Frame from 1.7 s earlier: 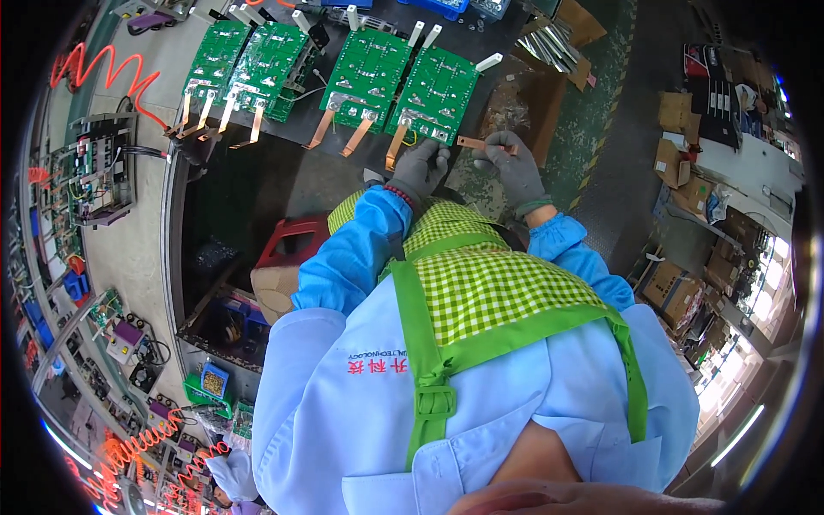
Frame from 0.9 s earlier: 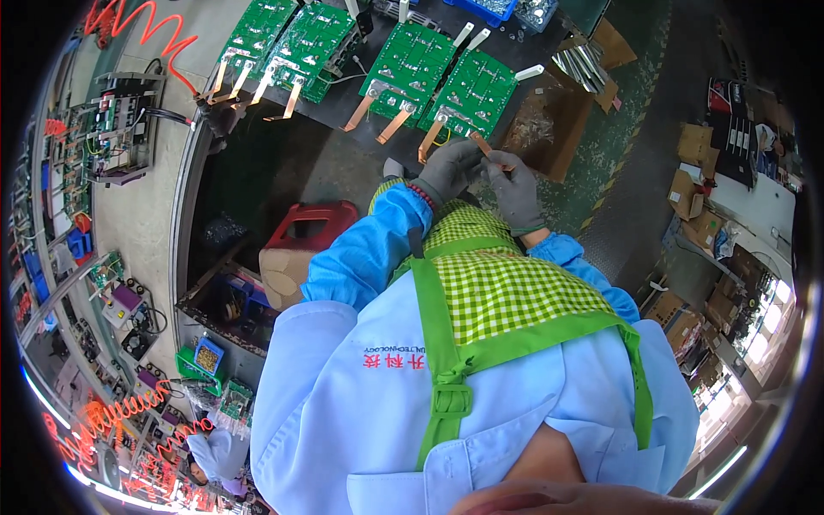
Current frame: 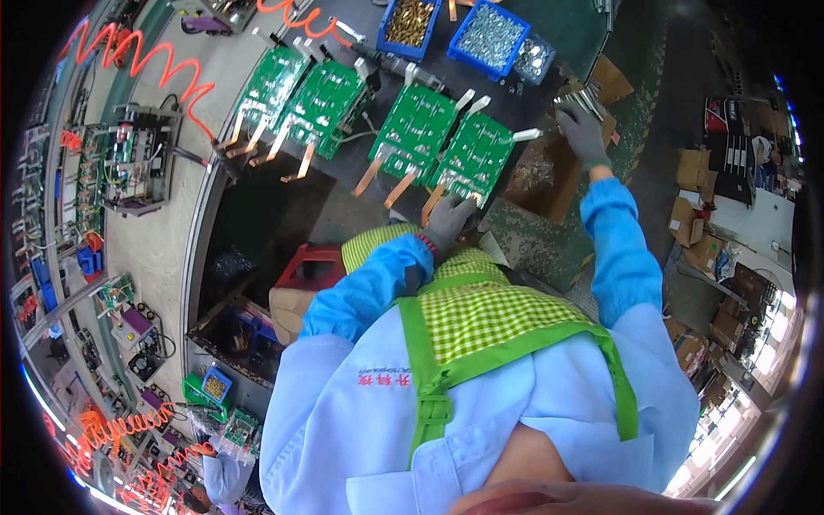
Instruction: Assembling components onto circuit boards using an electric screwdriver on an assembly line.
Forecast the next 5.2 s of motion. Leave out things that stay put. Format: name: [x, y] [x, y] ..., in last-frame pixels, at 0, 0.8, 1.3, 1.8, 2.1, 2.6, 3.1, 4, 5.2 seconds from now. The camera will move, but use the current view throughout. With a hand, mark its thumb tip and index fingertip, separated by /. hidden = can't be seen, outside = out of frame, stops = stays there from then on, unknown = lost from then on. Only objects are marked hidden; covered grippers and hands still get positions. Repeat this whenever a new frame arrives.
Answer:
left hand: [474, 201]/[472, 212] [458, 216]/[457, 223] [464, 213]/[463, 225] [468, 207]/[465, 219] [470, 204]/[471, 213] [471, 224]/[474, 205] [472, 228]/[479, 207] [471, 223]/[475, 209] [472, 207]/[474, 210]
right hand: [560, 117]/[559, 108] [526, 52]/[523, 51] [486, 52]/[484, 52] [539, 63]/[540, 59] [499, 199]/[501, 193] [472, 193]/[473, 184] [476, 197]/[476, 188] stops

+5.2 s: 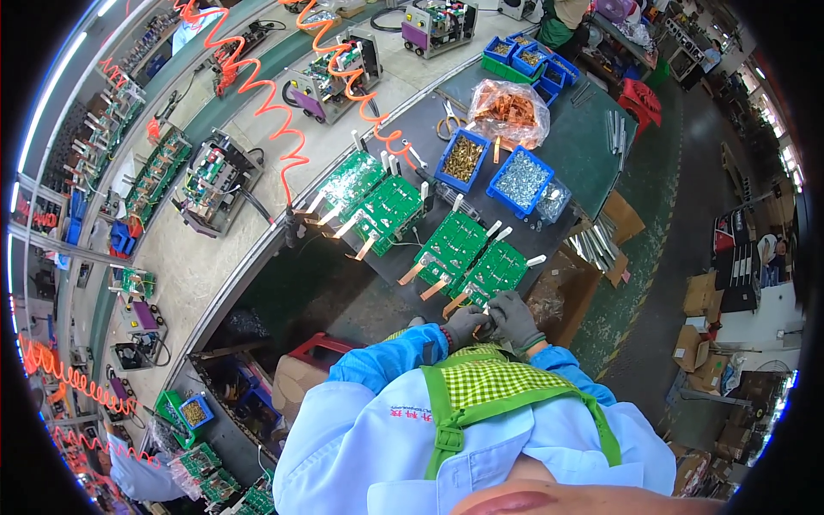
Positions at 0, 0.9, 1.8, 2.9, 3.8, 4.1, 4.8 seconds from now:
grey power screwdriver: [452, 200] [452, 200] [452, 200] [477, 156] [322, 69] [289, 90] [304, 104]
small silver wrench: [413, 153] [413, 153] [413, 153] hidden [276, 182] [318, 199] hidden
left hand: [486, 318]/[488, 321] [488, 319]/[489, 320] [322, 137]/[321, 132] [415, 137]/[422, 130] [285, 167]/[295, 167] [314, 202]/[321, 199] [326, 218]/[337, 209]
right hand: [490, 312]/[495, 304] [493, 314]/[498, 308] [486, 206]/[484, 189] [504, 185]/[495, 160] [341, 38]/[354, 17] [297, 106]/[293, 99] [304, 124]/[309, 114]

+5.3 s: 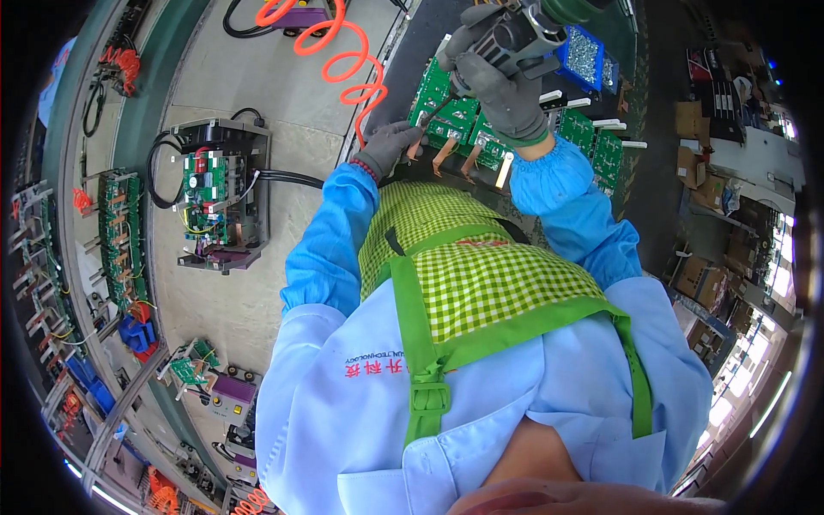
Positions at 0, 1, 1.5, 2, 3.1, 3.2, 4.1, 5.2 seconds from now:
grey power screwdriver: [521, 42] [516, 49] [512, 46] [504, 46] [609, 98] [607, 94] [590, 96] [583, 76]
small silver wrench: hidden hidden hidden hidden [409, 179] [419, 186] [441, 175] [446, 178]
left hand: [419, 131]/[424, 139] [423, 130]/[427, 135] [423, 129]/[425, 138] [422, 129]/[425, 134] [418, 156]/[424, 152] [425, 164]/[430, 163] [444, 138]/[455, 139] [447, 140]/[457, 144]
right hand: [464, 64]/[468, 28] [463, 66]/[455, 48] [455, 67]/[458, 43] [449, 70]/[453, 48] [577, 98]/[569, 51] [574, 96]/[567, 51] [543, 94]/[553, 55] [534, 80]/[539, 48]

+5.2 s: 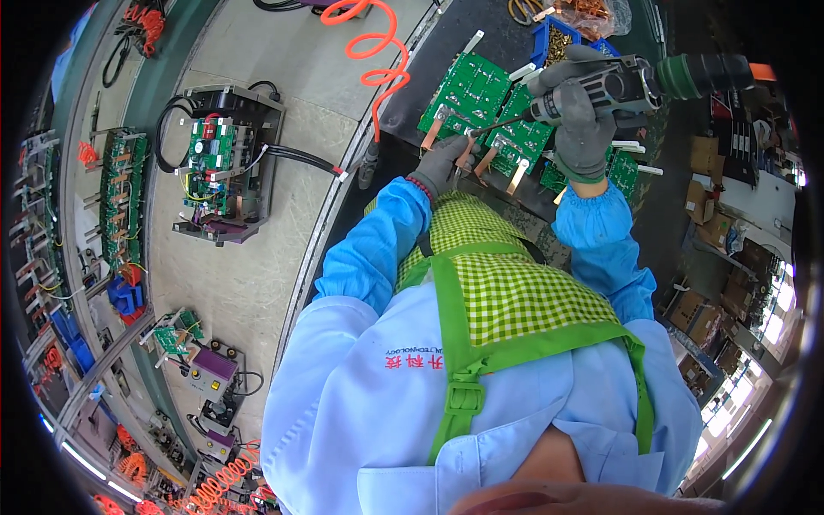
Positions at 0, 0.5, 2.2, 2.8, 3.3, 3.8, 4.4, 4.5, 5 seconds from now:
grey power screwdriver: [615, 88] [658, 130] [641, 124] [679, 171] [669, 176] [665, 154] stops
small silver wrench: [457, 176] [446, 174] [470, 180] [444, 188] [494, 198] stops
left hand: [463, 138]/[473, 143] [468, 155]/[472, 147] [483, 155]/[492, 155] [463, 167]/[470, 173] [508, 169]/[512, 170] stops
right hand: [564, 85]/[573, 54] [629, 122]/[626, 77] [607, 118]/[604, 84] [661, 168]/[662, 126] [643, 170]/[648, 132] [635, 155]/[635, 118] [623, 155]/[622, 128] [625, 154]/[622, 128] [630, 154]/[622, 127]

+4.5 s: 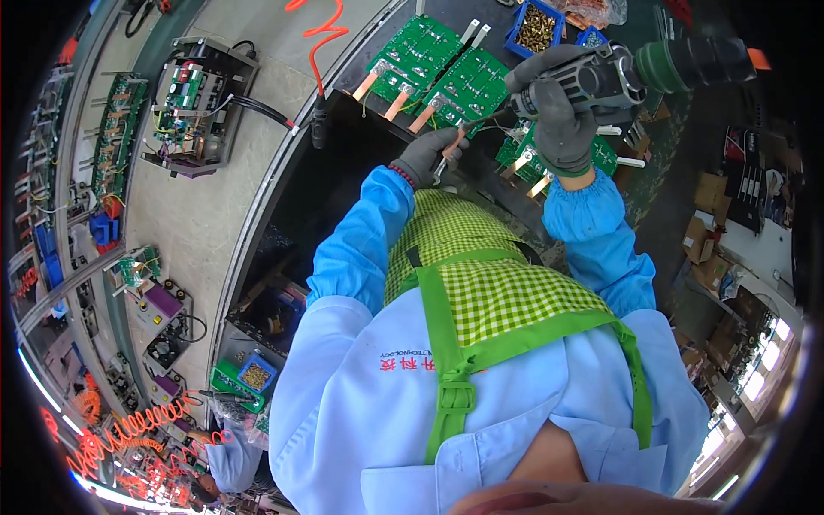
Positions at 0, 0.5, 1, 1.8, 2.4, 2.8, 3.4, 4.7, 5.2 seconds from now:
grey power screwdriver: [597, 81] [595, 77] [684, 158] [669, 156] [669, 156] [671, 157] [693, 192] [682, 191] [679, 183]
small silver wrench: [442, 165] [442, 165] [457, 187] [497, 192] [499, 191] [497, 192] [496, 199] [523, 212] [512, 207]
left hand: [452, 130]/[462, 137] [453, 129]/[465, 135] [473, 167]/[482, 165] [513, 159]/[520, 166] [512, 159]/[519, 167] [511, 159]/[518, 164] [510, 181]/[515, 180] [536, 180]/[542, 186] [528, 173]/[534, 178]
right hand: [545, 81]/[540, 51] [551, 79]/[539, 48] [661, 145]/[666, 103] [641, 150]/[646, 111] [634, 155]/[630, 122] [639, 152]/[638, 117] [676, 191]/[679, 149] [657, 185]/[654, 155] [658, 179]/[657, 142]

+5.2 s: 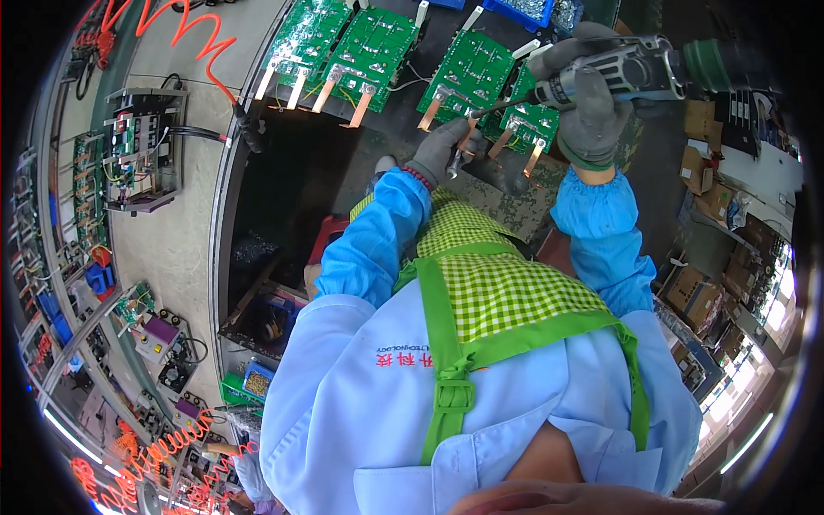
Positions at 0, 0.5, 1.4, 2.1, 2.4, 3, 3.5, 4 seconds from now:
grey power screwdriver: [624, 73] [679, 111] [669, 124] [671, 126] [669, 127] [700, 149] [688, 151] [684, 145]
small silver wrench: [456, 161] [451, 162] [492, 168] [491, 166] [488, 165] [497, 172] [509, 177] [516, 181]
left hand: [464, 120]/[475, 124] [467, 142]/[473, 143] [496, 131]/[506, 136] [498, 129]/[507, 132] [494, 126]/[506, 129] [509, 154]/[513, 155] [519, 145]/[526, 147] [527, 145]/[536, 149]
right hand: [590, 74]/[579, 30] [645, 80]/[653, 51] [638, 124]/[638, 77] [636, 124]/[633, 84] [637, 128]/[631, 86] [689, 146]/[683, 103] [667, 150]/[664, 107] [671, 147]/[660, 107]

